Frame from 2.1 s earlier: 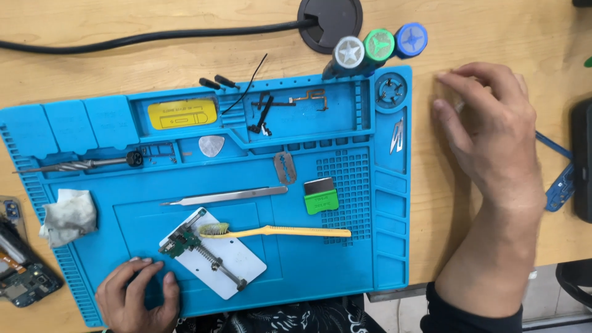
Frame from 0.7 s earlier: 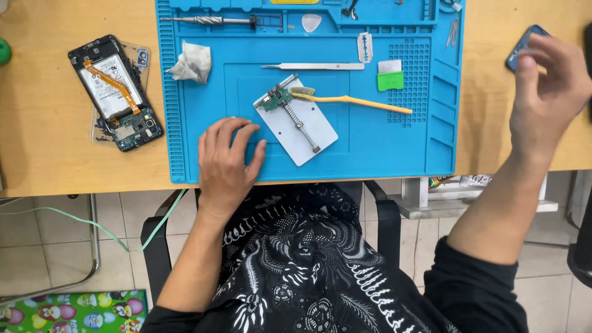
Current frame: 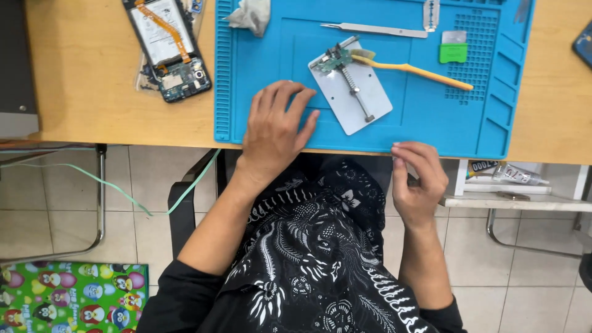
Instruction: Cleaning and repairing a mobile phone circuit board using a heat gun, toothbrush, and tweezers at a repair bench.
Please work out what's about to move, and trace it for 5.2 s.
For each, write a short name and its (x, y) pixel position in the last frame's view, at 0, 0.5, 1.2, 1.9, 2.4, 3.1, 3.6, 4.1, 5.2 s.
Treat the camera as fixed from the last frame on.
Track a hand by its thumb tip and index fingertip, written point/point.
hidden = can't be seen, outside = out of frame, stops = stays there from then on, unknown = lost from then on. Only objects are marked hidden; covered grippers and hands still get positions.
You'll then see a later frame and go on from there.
white metal circuit board holder: (351, 86) (344, 87) (343, 97) (342, 99) (351, 101) (351, 101) (351, 101) (351, 101) (348, 107)
small green circuit board: (335, 60) (335, 60) (335, 60) (335, 60) (335, 60) (335, 60) (335, 60) (335, 60) (331, 92)
crumpled white tissue: (250, 15) (250, 15) (250, 15) (250, 15) (288, 31) hidden hidden hidden (277, 34)
left hand: (315, 112)/(312, 93) (315, 109)/(310, 96) (311, 107)/(309, 99) (312, 107)/(311, 99) (287, 40)/(287, 36) (345, 99)/(344, 102) (336, 106)/(344, 100) (328, 114)/(323, 111) (317, 108)/(338, 71)
right hand: (398, 156)/(393, 150) (350, 94)/(355, 88) (345, 99)/(353, 100) (349, 102)/(356, 101) (412, 97)/(409, 89) (419, 97)/(413, 91) (420, 99)/(411, 93) (421, 97)/(411, 93) (356, 113)/(363, 102)

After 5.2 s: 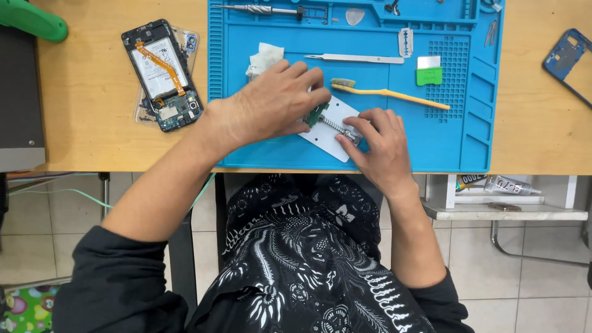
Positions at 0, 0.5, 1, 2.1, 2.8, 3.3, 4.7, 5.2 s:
small green circuit board: (315, 114) (251, 136) (253, 128) (312, 120) stops
left hand: (302, 129)/(319, 95) (240, 132)/(250, 120) (259, 145)/(245, 112) (316, 131)/(315, 104) stops
right hand: (340, 133)/(345, 123) (350, 131)/(349, 127) (356, 132)/(355, 125) (364, 124)/(365, 119) (364, 122)/(365, 119) (365, 123)/(366, 118) (321, 125)/(325, 120) (319, 125)/(324, 120)

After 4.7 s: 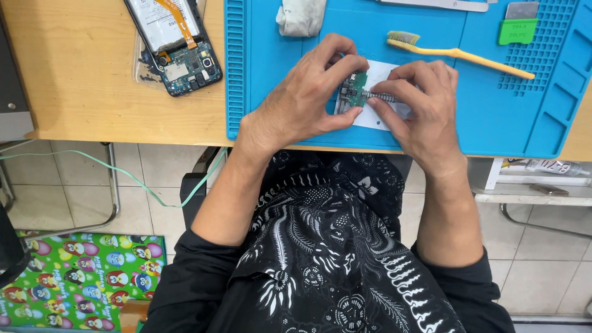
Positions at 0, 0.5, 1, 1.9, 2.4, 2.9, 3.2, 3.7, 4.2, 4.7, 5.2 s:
white metal circuit board holder: (376, 94) (377, 95) (377, 96) (386, 98) (386, 99) (386, 100) (384, 100) (396, 105) (401, 112) (378, 99) (394, 105)
crumpled white tissue: (301, 17) (301, 17) (301, 17) (301, 17) (301, 17) (301, 17) (301, 17) (301, 17) (301, 17) (301, 17) (408, 88)
left hand: (361, 105)/(366, 68) (362, 106)/(367, 71) (362, 110)/(367, 74) (356, 109)/(364, 73) (358, 109)/(365, 75) (357, 106)/(364, 73) (359, 111)/(370, 66) (397, 106)/(380, 84) (394, 97)/(391, 98) (346, 52)/(356, 30) (407, 98)/(402, 97)
right hand: (369, 96)/(375, 90) (367, 97)/(374, 91) (367, 97)/(370, 92) (420, 105)/(426, 84) (417, 109)/(425, 101) (408, 104)/(406, 102) (410, 103)/(401, 100) (415, 102)/(397, 100) (413, 106)/(398, 100) (413, 109)/(400, 100) (411, 108)/(403, 104)

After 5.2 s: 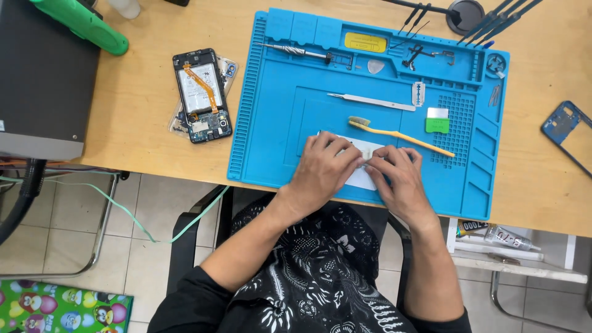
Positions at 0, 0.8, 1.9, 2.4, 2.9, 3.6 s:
crumpled white tissue: (363, 151) hidden (348, 158) (354, 159) (357, 164) (363, 160)
left hand: (362, 157)/(358, 156) (359, 153)/(351, 155) (264, 150)/(261, 149) (273, 172)/(269, 171) (274, 216)/(301, 214) (271, 206)/(298, 198)
right hand: (368, 167)/(363, 164) (386, 162)/(383, 152) (364, 165)/(359, 163) (360, 170)/(363, 166) (363, 169)/(363, 170) (383, 167)/(364, 155)

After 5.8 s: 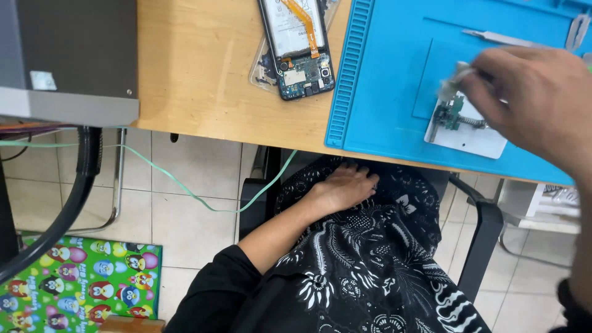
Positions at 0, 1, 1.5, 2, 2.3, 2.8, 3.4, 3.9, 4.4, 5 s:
white metal circuit board holder: (467, 125) (468, 117) (472, 103) (487, 81) stops
crumpled white tissue: (453, 81) (471, 27) (471, 27) (471, 27) (471, 27) hidden hidden hidden hidden hidden
metal tweezers: (504, 39) (504, 39) (504, 39) (504, 39) (504, 39) (503, 36) outside outside outside outside
right hand: (465, 81)/(483, 92) (484, 126)/(490, 115) (491, 112)/(495, 107) (537, 59)/(539, 46) (535, 40)/(526, 28) (532, 33)/(542, 34) outside outside/(569, 3) (589, 24)/(549, 26) (572, 40)/(540, 32)

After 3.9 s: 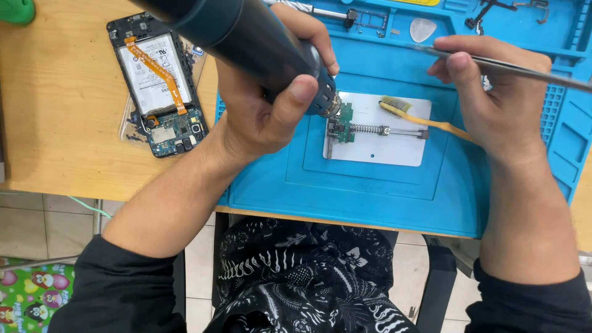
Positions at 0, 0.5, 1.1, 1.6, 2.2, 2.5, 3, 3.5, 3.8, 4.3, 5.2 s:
dark heat gun: (259, 46) (266, 46) (269, 52) (277, 59) (277, 52) (279, 53) (276, 51) (278, 51) stops
metal tweezers: (509, 68) (482, 87) (468, 114) (459, 100) (446, 112) (442, 114) (441, 115) (448, 107) (444, 111) (443, 113) (457, 105)
left hand: (309, 80)/(314, 54) (317, 83)/(326, 60) (315, 82)/(323, 56) (315, 79)/(315, 54) (316, 76)/(318, 50) (316, 72)/(316, 48) (316, 75)/(319, 48) (317, 75)/(319, 51) (319, 73)/(321, 48) (320, 75)/(326, 51) (321, 78)/(327, 53)
right hand: (452, 55)/(435, 51) (429, 82)/(408, 78) (409, 101)/(390, 88) (393, 94)/(388, 85) (381, 112)/(375, 106) (375, 114)/(370, 107) (375, 113)/(369, 109) (382, 109)/(377, 103) (378, 114)/(373, 107) (378, 113)/(370, 108) (388, 105)/(383, 98)

